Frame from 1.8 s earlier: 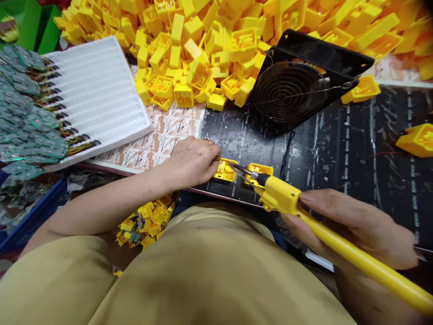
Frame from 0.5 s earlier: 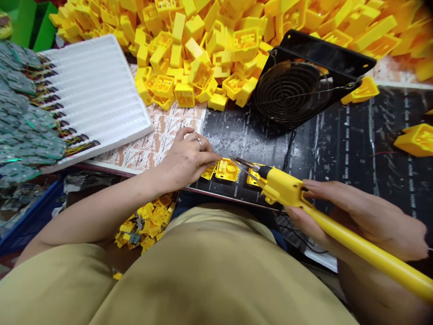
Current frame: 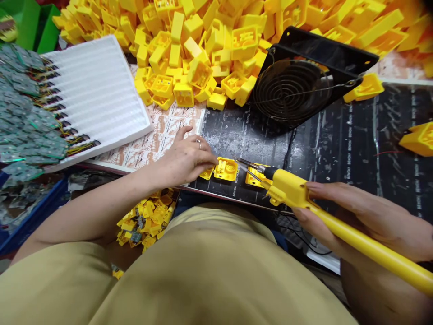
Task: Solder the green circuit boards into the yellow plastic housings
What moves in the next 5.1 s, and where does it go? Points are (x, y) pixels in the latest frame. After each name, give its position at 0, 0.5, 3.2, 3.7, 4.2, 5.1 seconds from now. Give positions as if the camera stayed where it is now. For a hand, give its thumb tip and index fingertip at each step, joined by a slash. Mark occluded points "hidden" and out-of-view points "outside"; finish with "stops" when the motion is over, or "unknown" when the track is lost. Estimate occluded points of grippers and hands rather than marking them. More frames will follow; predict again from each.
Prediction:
yellow soldering gun: (291, 190) hidden (292, 194) (297, 189) (279, 194) (280, 191)

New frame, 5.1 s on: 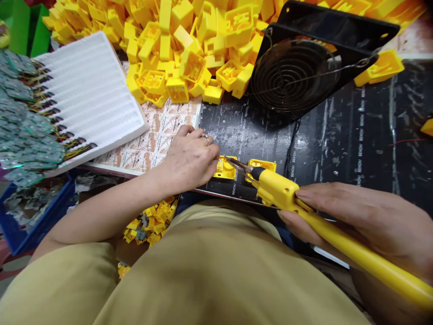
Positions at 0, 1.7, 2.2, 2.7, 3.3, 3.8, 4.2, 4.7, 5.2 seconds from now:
yellow soldering gun: (280, 190) hidden hidden (291, 159) (295, 161) (287, 161) (284, 162) (287, 156) (243, 157)
yellow plastic housing: (261, 170) (261, 170) (261, 170) (257, 174) (255, 170) (252, 177) (248, 180) (253, 174) hidden
yellow plastic housing: hidden hidden hidden hidden (203, 153) (204, 167) (221, 174) (216, 172) (220, 176)
yellow plastic housing: hidden hidden hidden hidden (200, 126) (200, 129) (200, 129) (200, 129) (201, 135)
left hand: (215, 157)/(208, 160) (216, 158)/(209, 160) (220, 185)/(226, 157) unknown

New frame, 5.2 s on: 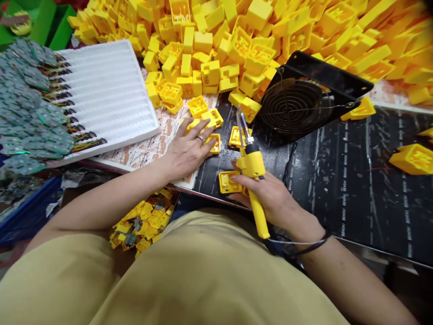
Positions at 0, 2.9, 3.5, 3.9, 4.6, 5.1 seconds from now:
yellow soldering gun: (252, 167) (260, 156) (240, 154) (246, 155) (255, 179) (262, 200)
yellow plastic housing: (229, 182) (241, 181) (235, 182) (237, 182) (244, 179) (244, 179)
yellow plastic housing: (213, 144) (214, 179) (214, 179) (214, 179) (215, 174) (217, 174)
left hand: (211, 152)/(215, 143) (167, 87)/(169, 94) (175, 135)/(171, 133) (182, 143)/(178, 147) (205, 167)/(203, 170) (209, 166)/(204, 169)
right hand: (237, 197)/(237, 181) (224, 191)/(228, 170) (216, 187)/(213, 169) (221, 189)/(221, 169) unknown

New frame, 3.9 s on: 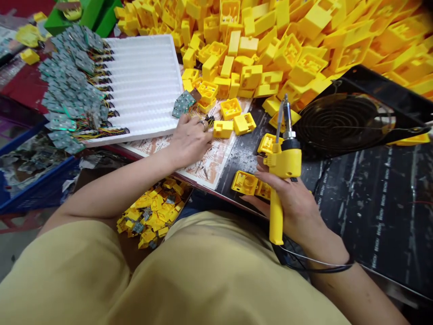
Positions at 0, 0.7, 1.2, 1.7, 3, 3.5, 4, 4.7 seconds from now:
yellow soldering gun: (285, 163) (294, 190) (302, 213) (290, 210) (290, 217) (307, 219) (372, 197) (303, 173)
yellow plastic housing: hidden (302, 197) (302, 197) (302, 197) (302, 197) (302, 197) (302, 197) (285, 196)
yellow plastic housing: (265, 190) (273, 188) (273, 188) (273, 188) (273, 188) (273, 188) (273, 188) (267, 184)
left hand: (208, 142)/(203, 145) (233, 169)/(229, 172) (237, 168)/(229, 171) (235, 167)/(229, 170) (231, 172)/(225, 176) (233, 173)/(226, 175) (233, 174)/(226, 176) (226, 111)/(223, 110)

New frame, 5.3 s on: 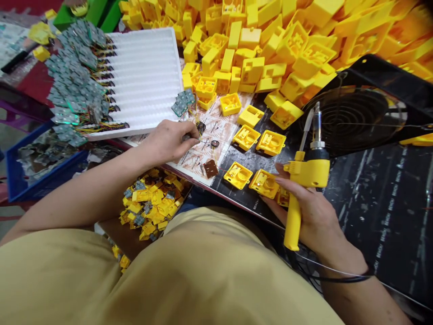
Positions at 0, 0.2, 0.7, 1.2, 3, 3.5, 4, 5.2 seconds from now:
yellow soldering gun: (308, 174) (290, 177) hidden hidden hidden (332, 231) hidden (406, 241)
yellow plastic housing: (265, 183) (257, 188) (253, 182) stops
left hand: (194, 141)/(194, 142) (209, 148)/(216, 146) (241, 172)/(234, 174) (239, 176)/(234, 180) (241, 179)/(233, 180) (246, 172)/(236, 177) (246, 170)/(237, 172) (244, 174)/(236, 174)
right hand: (268, 195)/(275, 179) (261, 196)/(262, 180) unknown

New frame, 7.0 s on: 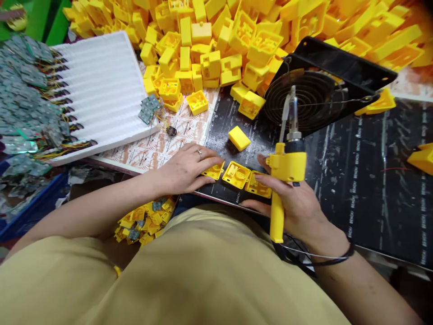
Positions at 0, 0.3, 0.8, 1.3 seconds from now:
yellow soldering gun: (287, 168) (259, 168) (273, 164) (262, 163)
yellow plastic housing: (259, 184) (257, 186) (253, 188) (245, 190)
left hand: (215, 179)/(221, 159) (212, 185)/(222, 164) (168, 122)/(167, 122) (161, 113)/(162, 119)
right hand: (245, 198)/(251, 178) (238, 193)/(233, 179) (242, 196)/(243, 178) (232, 197)/(231, 179)

